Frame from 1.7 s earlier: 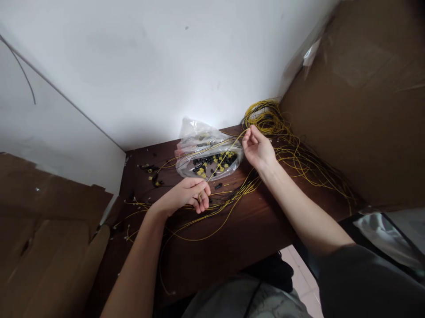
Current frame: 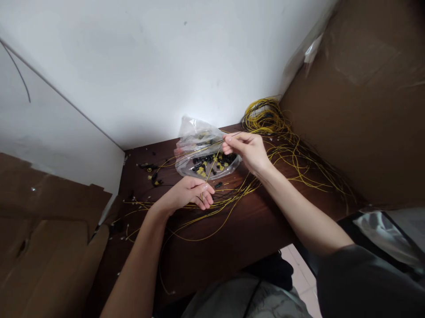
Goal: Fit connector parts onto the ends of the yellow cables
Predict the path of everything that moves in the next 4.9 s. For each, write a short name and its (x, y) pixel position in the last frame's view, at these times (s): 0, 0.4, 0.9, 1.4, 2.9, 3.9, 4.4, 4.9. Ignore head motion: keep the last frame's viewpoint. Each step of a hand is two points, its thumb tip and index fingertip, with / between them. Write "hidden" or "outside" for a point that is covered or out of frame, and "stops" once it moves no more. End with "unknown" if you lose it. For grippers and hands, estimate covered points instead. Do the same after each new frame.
thin yellow cable: (216, 157) (216, 160) (212, 174) (216, 161) (207, 167) (199, 182) (203, 186) (206, 187)
left hand: (213, 187)/(214, 195) (213, 187)/(214, 196) (213, 188)/(215, 196) (212, 188)/(215, 196) (204, 184)/(208, 194) (199, 171)/(202, 175) (205, 182)/(206, 184) (205, 179)/(199, 188)
right hand: (226, 140)/(224, 140) (221, 146)/(221, 149) (209, 179)/(211, 182) (217, 148)/(221, 155) (214, 156)/(210, 163) (200, 193)/(203, 195) (205, 194)/(206, 196) (211, 194)/(213, 193)

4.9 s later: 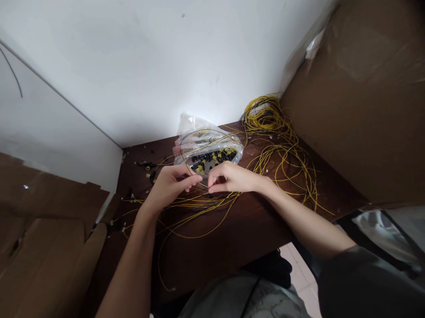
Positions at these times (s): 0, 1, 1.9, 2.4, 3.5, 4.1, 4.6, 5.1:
thin yellow cable: (204, 185) (213, 186) (216, 186) (215, 184) stops
left hand: (203, 178)/(197, 186) (212, 186)/(214, 187) (213, 182)/(214, 190) (208, 175)/(211, 177) (206, 169)/(206, 174) (208, 172)/(208, 173) (208, 170)/(210, 178) (211, 174)/(213, 182)
right hand: (209, 193)/(211, 192) (218, 194)/(217, 194) (222, 193)/(222, 193) (223, 193)/(224, 194) (221, 185)/(223, 189) (223, 186)/(225, 191) stops

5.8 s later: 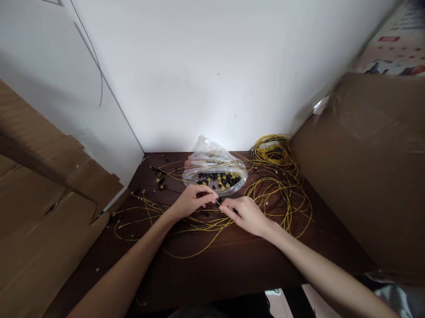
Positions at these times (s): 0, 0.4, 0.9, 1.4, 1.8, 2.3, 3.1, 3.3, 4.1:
thin yellow cable: (218, 203) (218, 200) (219, 200) (218, 197) (218, 198) (219, 199) (216, 194) stops
left hand: (217, 196)/(218, 199) (214, 192)/(215, 197) (217, 195)/(216, 201) (214, 189)/(213, 195) (214, 189)/(212, 194) (215, 191)/(214, 195) (212, 186)/(211, 191) stops
right hand: (222, 208)/(226, 214) (222, 207)/(226, 214) (223, 206)/(228, 214) (224, 206)/(233, 216) (224, 206)/(228, 214) (226, 204)/(224, 203) (223, 213)/(221, 212) (223, 217)/(221, 216) (224, 220)/(219, 217)

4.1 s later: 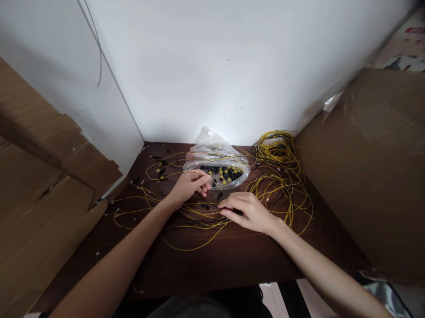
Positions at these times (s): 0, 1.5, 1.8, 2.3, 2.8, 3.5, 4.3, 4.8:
thin yellow cable: (217, 187) (214, 175) (215, 176) (216, 177) (215, 177) (214, 183) stops
left hand: (213, 177)/(210, 183) (211, 177)/(211, 180) (211, 178)/(212, 181) (213, 181)/(213, 183) (211, 175)/(216, 180) (215, 187)/(216, 190) (216, 186)/(215, 189) (215, 180)/(214, 186)
right hand: (224, 213)/(219, 210) (218, 177)/(218, 178) (221, 176)/(221, 176) (227, 171)/(229, 167) (220, 178)/(221, 175) (217, 180)/(218, 177) (215, 183)/(214, 180) (219, 177)/(217, 178)

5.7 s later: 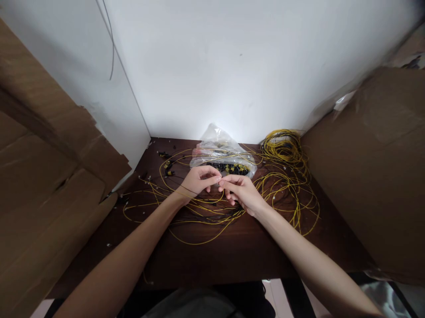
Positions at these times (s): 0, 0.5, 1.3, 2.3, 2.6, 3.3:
thin yellow cable: (220, 179) (220, 177) (235, 174) (225, 176) stops
left hand: (224, 179)/(222, 179) (221, 175)/(219, 175) (223, 177)/(228, 177) (224, 179)/(227, 170) (223, 178)/(227, 173) (223, 179)/(224, 167)
right hand: (219, 183)/(218, 184) (220, 183)/(219, 184) (270, 157)/(273, 152) (229, 177)/(228, 179) stops

